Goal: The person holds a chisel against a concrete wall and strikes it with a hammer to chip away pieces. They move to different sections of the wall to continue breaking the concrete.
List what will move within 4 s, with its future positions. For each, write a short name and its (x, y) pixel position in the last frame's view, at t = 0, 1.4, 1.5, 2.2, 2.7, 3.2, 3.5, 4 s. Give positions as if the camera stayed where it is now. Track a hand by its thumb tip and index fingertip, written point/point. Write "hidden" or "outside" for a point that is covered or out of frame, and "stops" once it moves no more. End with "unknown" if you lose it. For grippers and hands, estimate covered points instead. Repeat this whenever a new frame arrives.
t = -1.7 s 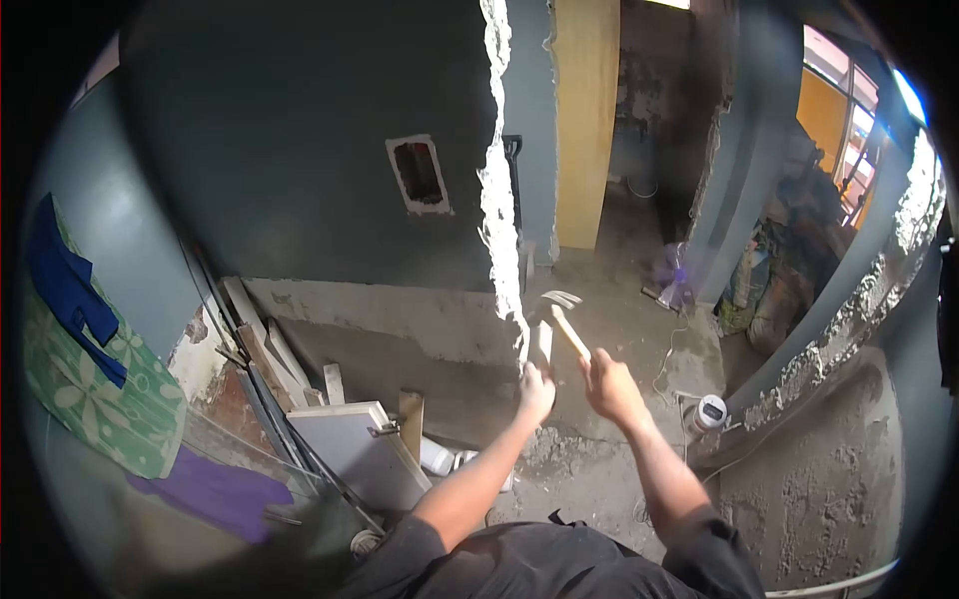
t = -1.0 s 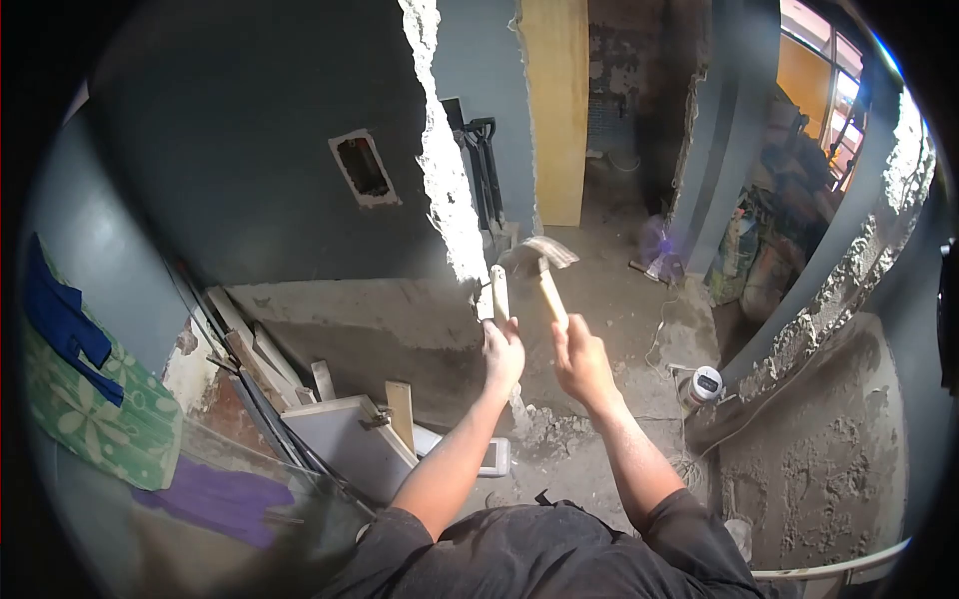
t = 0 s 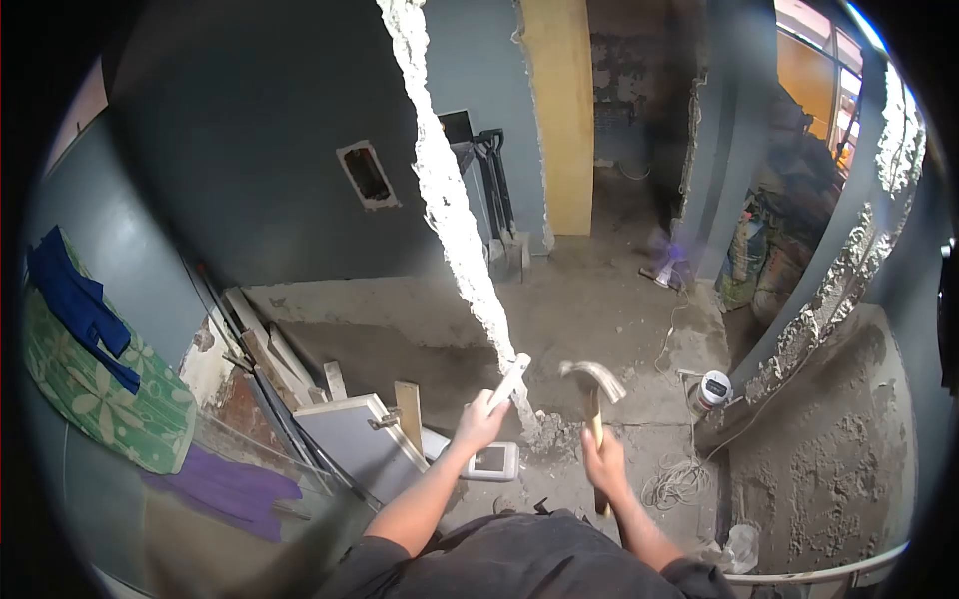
claw hammer with wooden handle: (593, 415) (568, 310) (566, 296) (495, 301) (504, 264) (508, 261) (549, 340) (609, 528)
chisel with pale handle: (505, 385) (503, 326) (476, 315) (463, 318) (449, 305) (452, 310) (476, 366) (422, 523)
left hand: (508, 398)/(499, 400) (505, 343)/(498, 345) (480, 334)/(480, 343) (459, 329)/(460, 341) (445, 316)/(448, 332) (449, 322)/(453, 334) (479, 376)/(475, 370) (433, 523)/(427, 521)
right hand: (587, 432)/(588, 439) (570, 334)/(576, 350) (569, 326)/(576, 342) (518, 329)/(538, 338) (522, 307)/(538, 318) (515, 308)/(534, 316) (554, 373)/(565, 376) (607, 542)/(615, 543)

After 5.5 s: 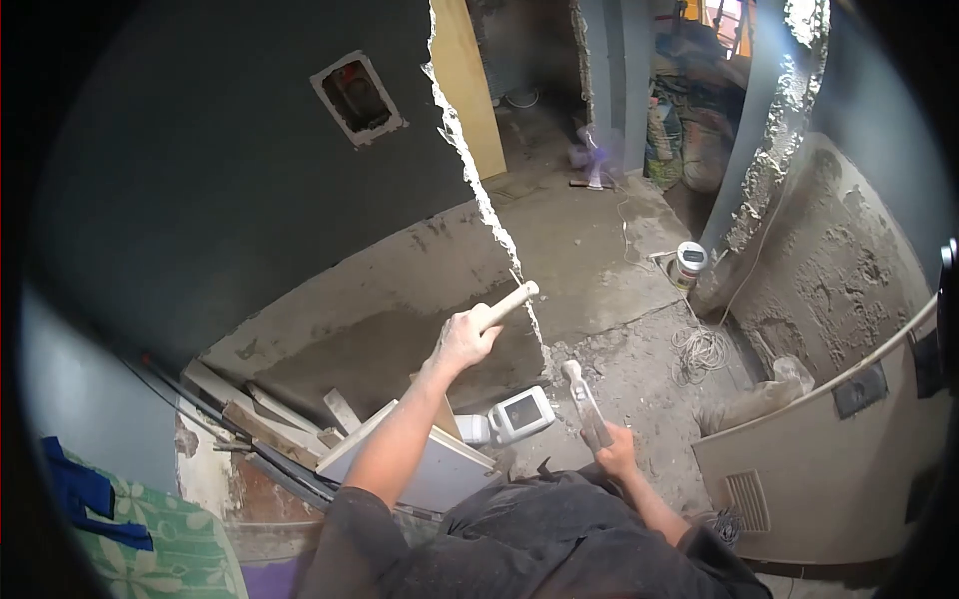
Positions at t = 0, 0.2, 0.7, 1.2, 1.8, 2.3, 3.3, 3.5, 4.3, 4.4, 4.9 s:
claw hammer with wooden handle: (589, 409) (575, 426) (578, 400) (544, 323) (542, 392) (566, 396) (592, 368) (537, 326) (552, 315) (563, 317) (598, 344)
chisel with pale handle: (503, 305) (497, 297) (492, 278) (490, 277) (491, 275) (493, 273) (495, 275) (496, 274) stops
left hand: (499, 326)/(489, 319) (487, 316)/(478, 308) (482, 299)/(472, 292) (475, 297)/(467, 291) (474, 297)/(466, 292) (481, 295)/(472, 292) (488, 296)/(474, 296) (492, 295)/(478, 295) (497, 293)/(484, 296) (501, 292)/(487, 296) (508, 288)/(495, 295)
right hand: (588, 437)/(596, 436) (581, 457)/(581, 446) (583, 433)/(590, 427) (543, 361)/(549, 357) (539, 365)/(552, 370) (543, 365)/(557, 372) (563, 338)/(569, 343) (554, 347)/(557, 341) (561, 338)/(567, 335) (572, 335)/(579, 333) (579, 338)/(587, 336)

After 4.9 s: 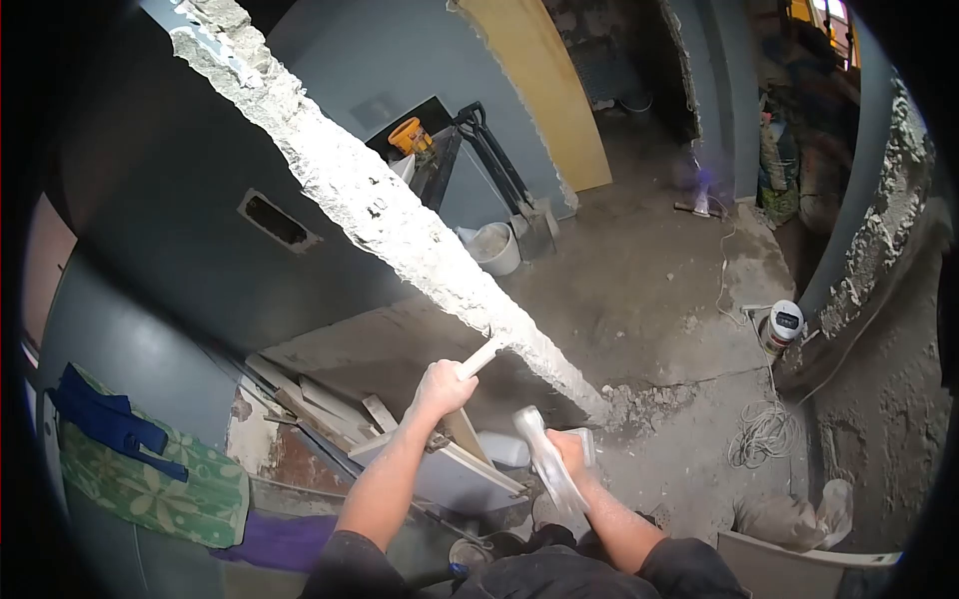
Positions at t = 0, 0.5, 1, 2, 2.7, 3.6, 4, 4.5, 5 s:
claw hammer with wooden handle: (551, 461) (521, 399) (569, 447) (552, 490) (523, 457) (538, 463) (572, 414) (663, 510) (697, 521)
chisel with pale handle: (478, 359) (478, 359) (486, 367) (464, 366) (468, 362) (472, 361) (489, 369) (447, 531) (481, 465)
left hand: (473, 378)/(467, 379) (475, 375)/(468, 375) (482, 385)/(470, 385) (451, 385)/(442, 380) (452, 383)/(445, 377) (459, 383)/(450, 380) (473, 390)/(463, 385) (460, 537)/(457, 545) (487, 481)/(479, 473)
right hand: (531, 450)/(544, 449) (536, 430)/(544, 429) (556, 458)/(568, 455) (525, 470)/(533, 468) (508, 440)/(515, 447) (509, 437)/(510, 444) (546, 433)/(552, 436) (666, 527)/(674, 524) (706, 544)/(713, 540)

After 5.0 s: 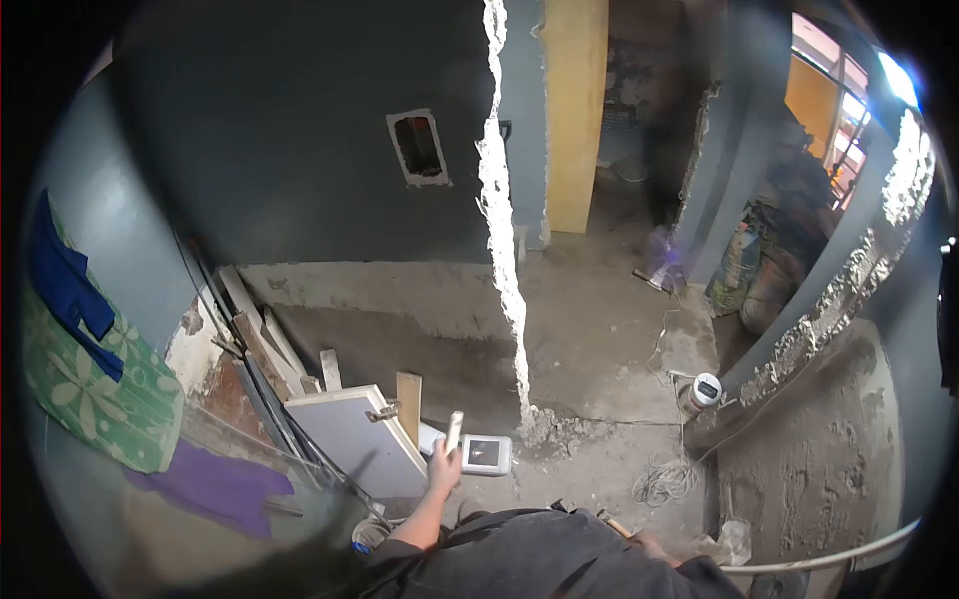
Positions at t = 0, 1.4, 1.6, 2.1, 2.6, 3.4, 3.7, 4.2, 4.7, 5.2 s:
claw hammer with wooden handle: (617, 526) (503, 398) (505, 386) (514, 412) (502, 435) (496, 375) (499, 373) (509, 453) (501, 438) (489, 374)
chisel with pale handle: (453, 434) (479, 330) (480, 329) (489, 331) (475, 327) (472, 325) (476, 323) (474, 345) (470, 321) (469, 319)
left hand: (457, 450)/(448, 441) (469, 342)/(465, 334) (471, 338)/(467, 330) (475, 342)/(474, 330) (470, 337)/(466, 327) (467, 338)/(465, 327) (470, 335)/(468, 325) (465, 356)/(463, 342) (469, 332)/(466, 323) (466, 329)/(463, 322)
right hand: (626, 545)/(630, 544) (497, 415)/(505, 410) (499, 410)/(507, 410) (500, 414)/(503, 415) (487, 424)/(499, 427) (492, 409)/(500, 405) (493, 406)/(503, 404) (497, 432)/(507, 440) (486, 427)/(496, 429) (485, 410)/(496, 404)

